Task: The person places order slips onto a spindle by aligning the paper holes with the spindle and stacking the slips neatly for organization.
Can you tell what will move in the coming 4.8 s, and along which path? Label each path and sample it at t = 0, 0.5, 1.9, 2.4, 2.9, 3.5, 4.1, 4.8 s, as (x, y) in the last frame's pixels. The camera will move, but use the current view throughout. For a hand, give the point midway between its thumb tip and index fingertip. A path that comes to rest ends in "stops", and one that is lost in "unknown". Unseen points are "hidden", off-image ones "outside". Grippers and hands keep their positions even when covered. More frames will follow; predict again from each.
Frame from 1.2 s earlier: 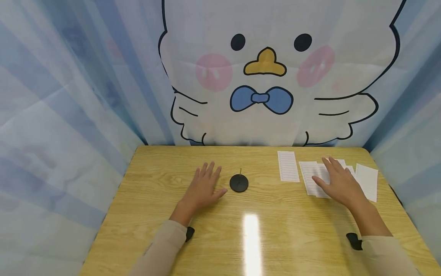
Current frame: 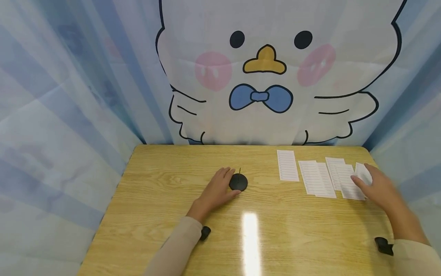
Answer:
white lined order slip: (363, 175) (367, 179) hidden hidden (367, 178) (374, 169) (367, 162) (345, 160)
right hand: (358, 169) (373, 175) unknown

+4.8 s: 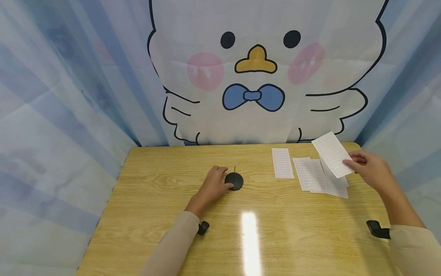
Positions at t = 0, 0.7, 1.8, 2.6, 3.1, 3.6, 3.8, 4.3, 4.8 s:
white lined order slip: (333, 155) (313, 152) (277, 155) (265, 158) (258, 162) (256, 165) stops
left hand: (232, 175) (224, 162) (245, 143) (247, 146) (240, 151) (238, 156) (238, 157) stops
right hand: (343, 159) (324, 155) (288, 156) (277, 157) (270, 160) (267, 163) stops

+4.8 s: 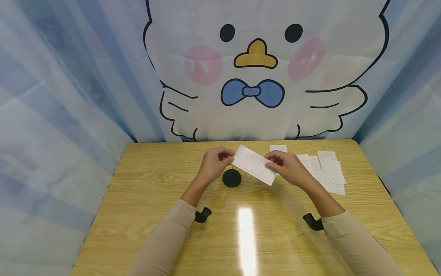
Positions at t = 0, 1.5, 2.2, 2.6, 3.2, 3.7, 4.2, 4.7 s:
white lined order slip: (254, 165) (252, 175) (250, 181) (250, 185) stops
left hand: (235, 157) (235, 163) (235, 169) (235, 172) (234, 172) (231, 172) (231, 174) (232, 176)
right hand: (265, 162) (262, 174) (260, 182) (259, 184) (260, 186) (272, 184) (295, 174) (325, 173)

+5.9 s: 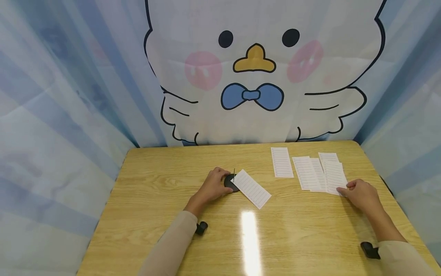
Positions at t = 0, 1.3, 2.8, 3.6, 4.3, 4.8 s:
white lined order slip: (336, 178) (336, 178) (332, 163) (317, 153) (294, 151) (282, 152)
left hand: (233, 180) (234, 181) (232, 179) (227, 157) (248, 143) (258, 140)
right hand: (344, 187) (348, 185) (346, 167) (332, 156) (310, 151) (297, 152)

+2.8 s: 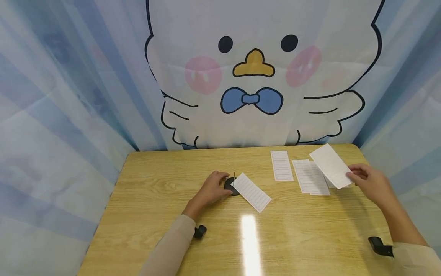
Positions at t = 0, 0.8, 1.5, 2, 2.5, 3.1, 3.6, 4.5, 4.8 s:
white lined order slip: (331, 166) (316, 156) (294, 153) (281, 155) (276, 157) (269, 162) (262, 168) (256, 176) (255, 177)
left hand: (232, 182) (227, 160) (248, 146) (258, 143) (255, 147) (249, 151) (242, 156) (238, 165) (237, 165)
right hand: (345, 170) (331, 158) (310, 154) (297, 155) (291, 156) (282, 163) (274, 168) (269, 175) (268, 176)

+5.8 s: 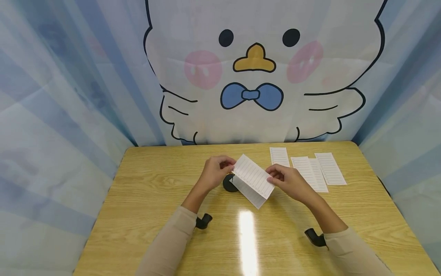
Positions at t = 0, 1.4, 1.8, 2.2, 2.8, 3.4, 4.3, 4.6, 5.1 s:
white lined order slip: (254, 176) (251, 187) stops
left hand: (236, 165) (235, 175) (235, 177) (235, 177) (234, 174) (233, 180) stops
right hand: (267, 176) (262, 188) (262, 189) (261, 189) (274, 186) (299, 173) (334, 167) (337, 172) (340, 176)

